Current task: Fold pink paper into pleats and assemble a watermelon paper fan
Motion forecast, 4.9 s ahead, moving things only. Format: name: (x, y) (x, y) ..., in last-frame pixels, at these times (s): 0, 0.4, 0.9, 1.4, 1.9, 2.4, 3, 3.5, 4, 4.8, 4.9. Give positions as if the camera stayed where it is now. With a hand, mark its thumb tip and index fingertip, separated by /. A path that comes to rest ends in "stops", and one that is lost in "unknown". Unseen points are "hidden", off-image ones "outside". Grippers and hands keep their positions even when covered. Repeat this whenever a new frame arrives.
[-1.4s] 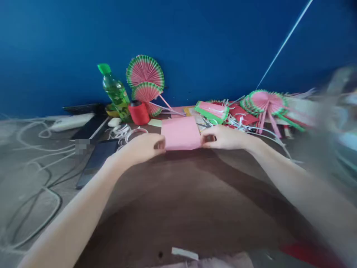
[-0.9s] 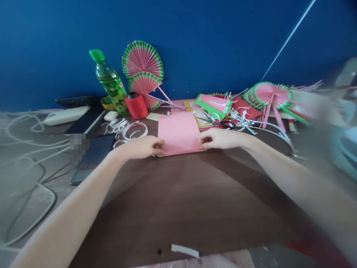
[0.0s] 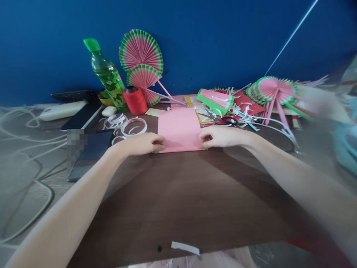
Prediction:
left hand: (165, 148)/(157, 152) (165, 152)/(156, 153) (164, 152)/(157, 153) (164, 153)/(158, 155) (169, 153)/(164, 146) (166, 154)/(177, 152) (167, 153)/(177, 156) (160, 152)/(171, 157) (164, 143)/(169, 147) (165, 155)/(163, 154) (164, 154)/(162, 154)
right hand: (203, 147)/(210, 146) (202, 149)/(209, 146) (202, 149)/(210, 146) (202, 149)/(209, 146) (200, 150)/(203, 146) (201, 150)/(185, 152) (199, 151)/(188, 155) (205, 150)/(198, 154) (202, 150)/(199, 149) (205, 152)/(205, 150) (205, 151)/(204, 150)

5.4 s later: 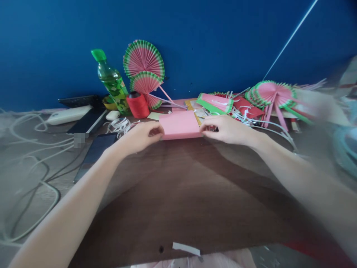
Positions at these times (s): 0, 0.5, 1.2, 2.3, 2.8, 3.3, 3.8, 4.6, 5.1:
pink paper sheet with green edges: (180, 125) (192, 153) (189, 187) (190, 187) (190, 188) (190, 189) (191, 189) (190, 189) (184, 189)
left hand: (163, 136)/(162, 137) (156, 107)/(161, 110) (164, 145)/(165, 146) (161, 146)/(165, 149) (169, 150)/(170, 153) (169, 165)/(179, 147) (174, 159)/(182, 147) (169, 150)/(173, 152) (173, 146)/(173, 148)
right hand: (205, 133)/(201, 136) (215, 97)/(210, 102) (202, 143)/(199, 144) (207, 144)/(202, 146) (205, 148)/(200, 150) (204, 156)/(190, 147) (198, 155)/(191, 151) (204, 145)/(199, 149) (196, 146)/(196, 146)

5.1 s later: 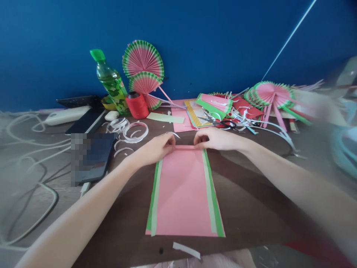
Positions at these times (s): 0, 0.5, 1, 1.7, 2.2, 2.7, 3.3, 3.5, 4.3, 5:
pink paper sheet with green edges: (184, 190) (192, 180) (183, 114) (182, 135) stops
left hand: (173, 147)/(173, 148) (173, 142)/(174, 145) (164, 124)/(166, 124) (175, 151)/(170, 154) (176, 153)/(176, 151) (174, 152)/(178, 148) (172, 152)/(180, 153) (173, 153)/(180, 153) (172, 154)/(180, 154) (170, 151)/(180, 154)
right hand: (196, 147)/(196, 147) (200, 137)/(200, 141) (203, 120)/(199, 122) (201, 151)/(204, 151) stops

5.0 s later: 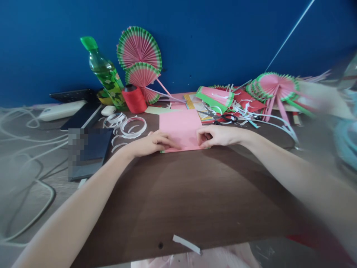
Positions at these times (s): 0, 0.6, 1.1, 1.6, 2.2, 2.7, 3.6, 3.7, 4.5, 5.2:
pink paper sheet with green edges: (181, 131) (181, 131) (181, 131) (181, 131) (181, 130) (181, 130) (183, 157) (182, 164) (186, 168) (191, 167)
left hand: (168, 146)/(178, 149) (169, 150)/(178, 150) (165, 149)/(181, 149) (164, 149)/(181, 152) (160, 149)/(181, 152) (170, 152)/(171, 151) (161, 114)/(161, 119) (163, 127)/(163, 132) (163, 137)/(167, 137) (152, 120)/(145, 110)
right hand: (201, 148)/(202, 146) (200, 149)/(203, 146) (200, 148)/(187, 149) (200, 149)/(189, 153) (202, 146)/(192, 151) (199, 150)/(198, 151) (199, 116)/(190, 117) (196, 128)/(189, 130) (199, 133)/(193, 137) (202, 132)/(194, 135)

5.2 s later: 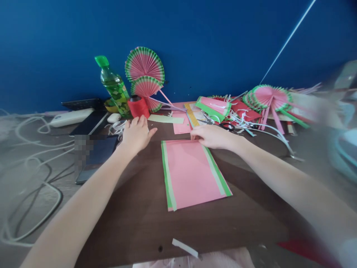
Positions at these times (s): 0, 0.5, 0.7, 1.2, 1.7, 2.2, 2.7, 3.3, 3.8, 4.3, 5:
pink paper sheet with green edges: (191, 173) (192, 174) (189, 171) (188, 172) (188, 173) (186, 175) (186, 177) (186, 176) (184, 179) (185, 173) (183, 134)
left hand: (156, 128)/(149, 119) (166, 145)/(168, 144) (164, 144)/(166, 145) (165, 144)/(167, 146) (170, 145)/(171, 146) (167, 147)/(169, 151) (169, 155)/(175, 152) (172, 153)/(176, 152) (172, 146)/(173, 146) (175, 139)/(177, 141) (165, 118)/(167, 118)
right hand: (202, 139)/(194, 143) (200, 140)/(194, 143) (202, 140)/(196, 143) (204, 141)/(196, 144) (199, 141)/(192, 143) (198, 147)/(193, 149) (196, 152)/(188, 147) (203, 156)/(200, 161) (197, 146)/(195, 146) (195, 140)/(198, 145) (200, 113)/(195, 114)

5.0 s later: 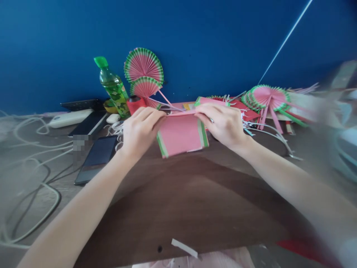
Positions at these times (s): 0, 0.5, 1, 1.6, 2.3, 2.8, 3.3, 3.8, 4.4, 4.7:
pink paper sheet with green edges: (182, 133) (178, 129) (168, 110) (176, 135) (175, 140) stops
small white paper strip: (194, 150) (194, 150) (184, 140) hidden hidden hidden hidden hidden hidden hidden
left hand: (163, 117)/(165, 117) (168, 134)/(165, 136) (149, 115)/(149, 115) (166, 141)/(162, 142) (166, 153)/(166, 155) (167, 160)/(164, 159) (168, 161)/(166, 160) (168, 162)/(174, 158) (167, 161)/(176, 158) (167, 161)/(173, 161)
right hand: (198, 113)/(193, 114) (192, 128)/(193, 131) (190, 133)/(187, 132) (189, 133)/(191, 134) (191, 150)/(192, 151) (192, 153)/(194, 152) (192, 154)/(194, 153) (192, 155)/(190, 154) (193, 155)/(187, 160) (193, 155)/(192, 158)

